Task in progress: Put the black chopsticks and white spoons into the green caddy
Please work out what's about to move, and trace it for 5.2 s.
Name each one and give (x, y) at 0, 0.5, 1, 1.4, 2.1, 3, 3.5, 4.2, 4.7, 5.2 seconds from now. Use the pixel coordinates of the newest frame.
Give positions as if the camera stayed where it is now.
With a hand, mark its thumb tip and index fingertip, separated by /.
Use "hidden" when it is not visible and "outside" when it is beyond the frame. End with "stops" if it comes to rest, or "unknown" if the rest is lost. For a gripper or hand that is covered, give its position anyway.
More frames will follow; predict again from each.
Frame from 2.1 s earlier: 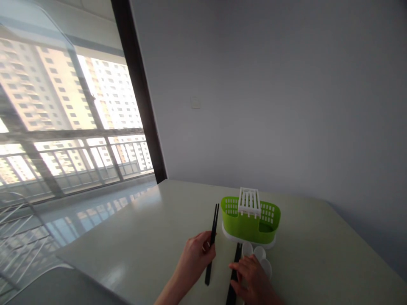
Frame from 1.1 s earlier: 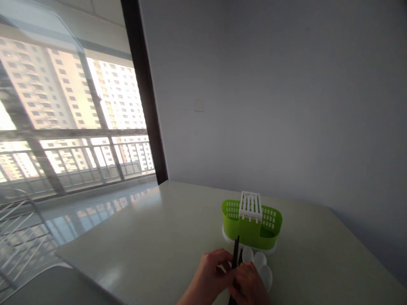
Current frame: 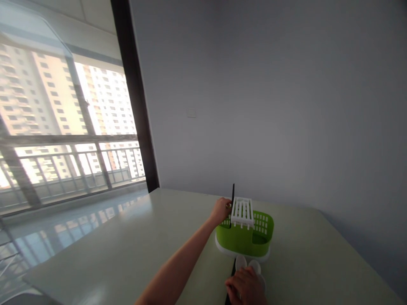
pair of black chopsticks: (229, 290) (229, 290) (229, 290) outside (209, 288) (219, 272) (210, 247) (229, 203) (231, 207) (231, 207)
left hand: (229, 209)/(232, 208) (229, 214)/(230, 205) outside/(229, 301) outside/(228, 301) (215, 293)/(220, 288) (219, 285)/(223, 278) (211, 248)/(213, 247) (230, 205)/(230, 204) (230, 203)/(229, 196) outside/(226, 302)
right hand: (231, 284)/(228, 287) (231, 287)/(228, 290) (232, 288)/(230, 289) (234, 293)/(234, 295) (234, 298)/(238, 301) (218, 293)/(223, 300) (225, 290)/(221, 288) (233, 284)/(228, 282) (236, 275)/(232, 274) (237, 274)/(231, 273)

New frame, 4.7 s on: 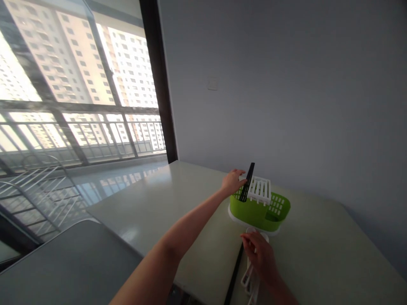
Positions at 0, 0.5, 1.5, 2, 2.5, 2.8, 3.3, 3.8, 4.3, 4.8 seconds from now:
pair of black chopsticks: (237, 269) (237, 269) (230, 231) (232, 236) (233, 237) (222, 190) (241, 180) stops
white spoon: (247, 260) (247, 260) (247, 260) (247, 260) (247, 260) (247, 260) (247, 260) (247, 260) (247, 260) (242, 235)
left hand: (246, 181)/(245, 174) (239, 268)/(233, 257) (233, 233)/(235, 229) (235, 239)/(239, 235) (235, 244)/(236, 242) (227, 193)/(224, 194) (243, 180)/(241, 181) (243, 182)/(244, 179) (241, 226)/(240, 225) (236, 217)/(236, 219)
right hand: (244, 239)/(241, 238) (246, 239)/(240, 237) (237, 253)/(231, 247) (232, 253)/(234, 258) (230, 256)/(225, 256) (236, 250)/(231, 243) (236, 250)/(232, 249) (236, 249)/(232, 247) (264, 230)/(259, 228) (242, 237)/(245, 237)

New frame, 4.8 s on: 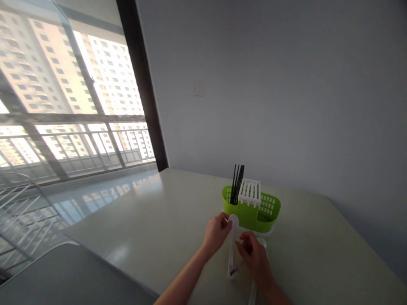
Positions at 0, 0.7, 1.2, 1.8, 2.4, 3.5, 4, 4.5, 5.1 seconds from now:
white spoon: (232, 243) (233, 241) (228, 184) (229, 191) stops
white spoon: (251, 256) (251, 256) (251, 256) (251, 256) (251, 256) (228, 232) (228, 180) (228, 190) (228, 192)
left hand: (230, 223)/(230, 224) (229, 232)/(232, 232) (223, 172)/(222, 173) (226, 185)/(225, 183) (230, 227)/(230, 227) (222, 217)/(225, 214) (222, 171)/(222, 170) (227, 183)/(226, 182) (224, 188)/(222, 185)
right hand: (237, 243)/(240, 242) (230, 249)/(232, 256) (231, 252)/(227, 246) (232, 253)/(228, 256) (227, 270)/(228, 273) (229, 252)/(229, 253) (231, 252)/(228, 250) unknown

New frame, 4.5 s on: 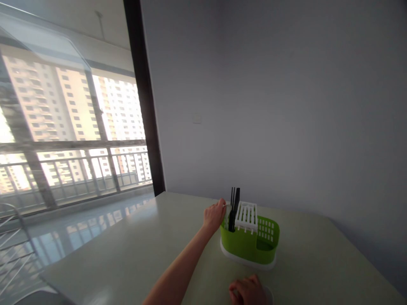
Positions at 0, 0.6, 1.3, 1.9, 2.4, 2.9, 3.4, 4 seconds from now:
white spoon: (267, 296) (267, 296) (234, 236) (218, 208) (226, 215) stops
green plastic caddy: (249, 237) (249, 237) (249, 237) (249, 237) (249, 237) (249, 237) (248, 237) (272, 229)
left hand: (225, 207)/(224, 206) (222, 213)/(220, 210) (260, 299)/(261, 296) (214, 201)/(213, 201) (224, 209)/(223, 206) (218, 217)/(216, 216) (216, 242)/(214, 253) (217, 242)/(213, 254)

